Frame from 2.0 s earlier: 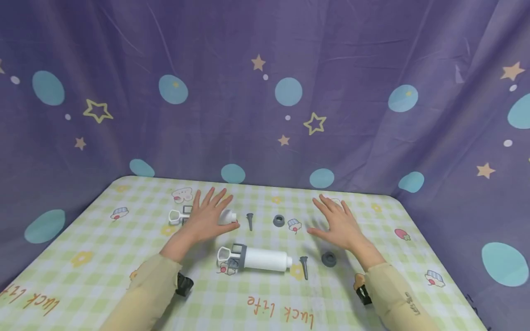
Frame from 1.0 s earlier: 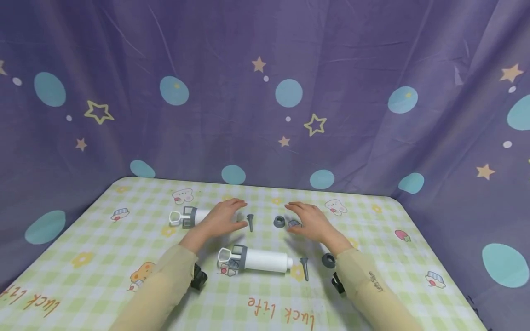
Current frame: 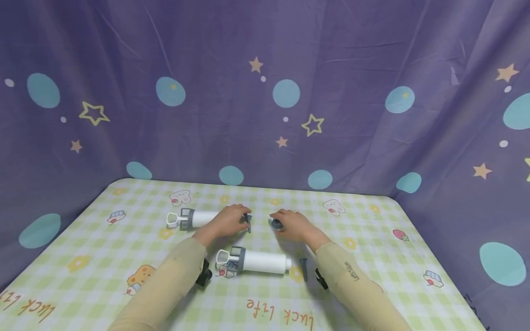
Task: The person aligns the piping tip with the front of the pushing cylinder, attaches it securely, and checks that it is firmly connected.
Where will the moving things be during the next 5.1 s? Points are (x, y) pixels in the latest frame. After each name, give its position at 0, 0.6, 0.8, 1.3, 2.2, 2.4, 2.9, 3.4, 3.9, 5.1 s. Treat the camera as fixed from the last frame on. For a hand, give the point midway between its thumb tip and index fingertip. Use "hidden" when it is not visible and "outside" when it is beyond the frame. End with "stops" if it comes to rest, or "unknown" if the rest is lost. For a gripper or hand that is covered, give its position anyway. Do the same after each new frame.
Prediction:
gray long piping tip: (248, 222) (249, 226) (252, 228) (254, 227) (252, 225) (251, 221) (254, 218) (254, 213) (258, 209) (270, 207)
gray screw collar: (277, 223) (278, 229) (278, 229) (279, 230) (282, 228) (285, 225) (287, 221) (288, 216) (285, 212) (279, 209)
left hand: (244, 218) (244, 221) (244, 222) (243, 225) (242, 220) (242, 218) (245, 215) (245, 210) (248, 207) (261, 206)
right hand: (267, 224) (269, 230) (269, 230) (272, 230) (276, 226) (277, 225) (280, 221) (281, 216) (277, 213) (273, 208)

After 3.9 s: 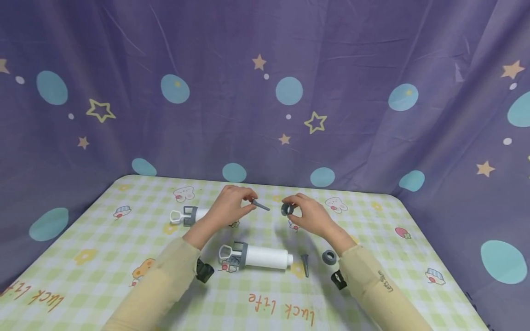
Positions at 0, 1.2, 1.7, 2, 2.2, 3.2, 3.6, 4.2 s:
gray long piping tip: (260, 205) (272, 203) (274, 204) (277, 205) stops
left hand: (251, 203) (263, 202) (266, 203) (269, 205) (269, 206) (272, 207) (273, 208) (268, 207)

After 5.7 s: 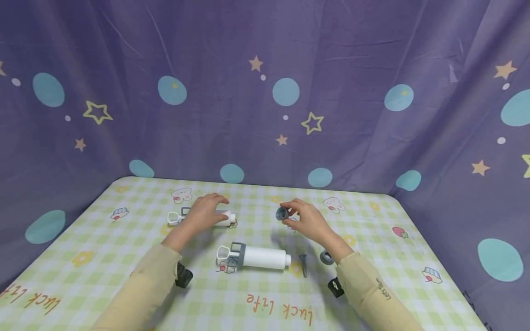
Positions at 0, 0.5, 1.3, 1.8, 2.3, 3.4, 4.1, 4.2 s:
white piping cylinder with plunger: (204, 218) (204, 218) (204, 217) (204, 217) (208, 213) (222, 209) (231, 210) (233, 210)
left hand: (223, 209) (217, 213) (215, 217) (214, 217) (219, 212) (235, 209) (245, 213) (246, 213)

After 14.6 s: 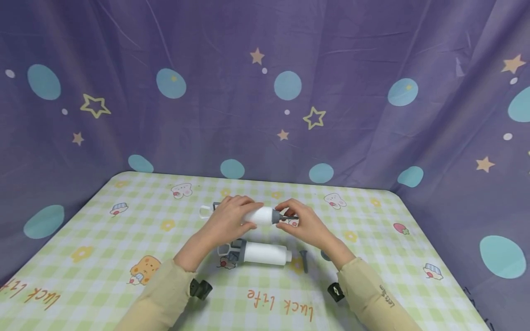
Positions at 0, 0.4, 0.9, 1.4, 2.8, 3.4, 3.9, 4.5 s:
gray long piping tip: (288, 218) (288, 217) (288, 217) (288, 216) (282, 212) (271, 210) (264, 210) (261, 211)
gray screw collar: (276, 216) (276, 216) (277, 216) (277, 215) (271, 212) (262, 210) (256, 210) (252, 212)
white piping cylinder with plunger: (240, 213) (240, 213) (240, 213) (241, 212) (236, 210) (230, 208) (225, 208) (222, 211)
left hand: (253, 216) (254, 216) (255, 216) (256, 214) (250, 212) (242, 209) (237, 208) (234, 211)
right hand: (269, 218) (270, 217) (268, 218) (270, 216) (263, 213) (256, 210) (249, 210) (246, 212)

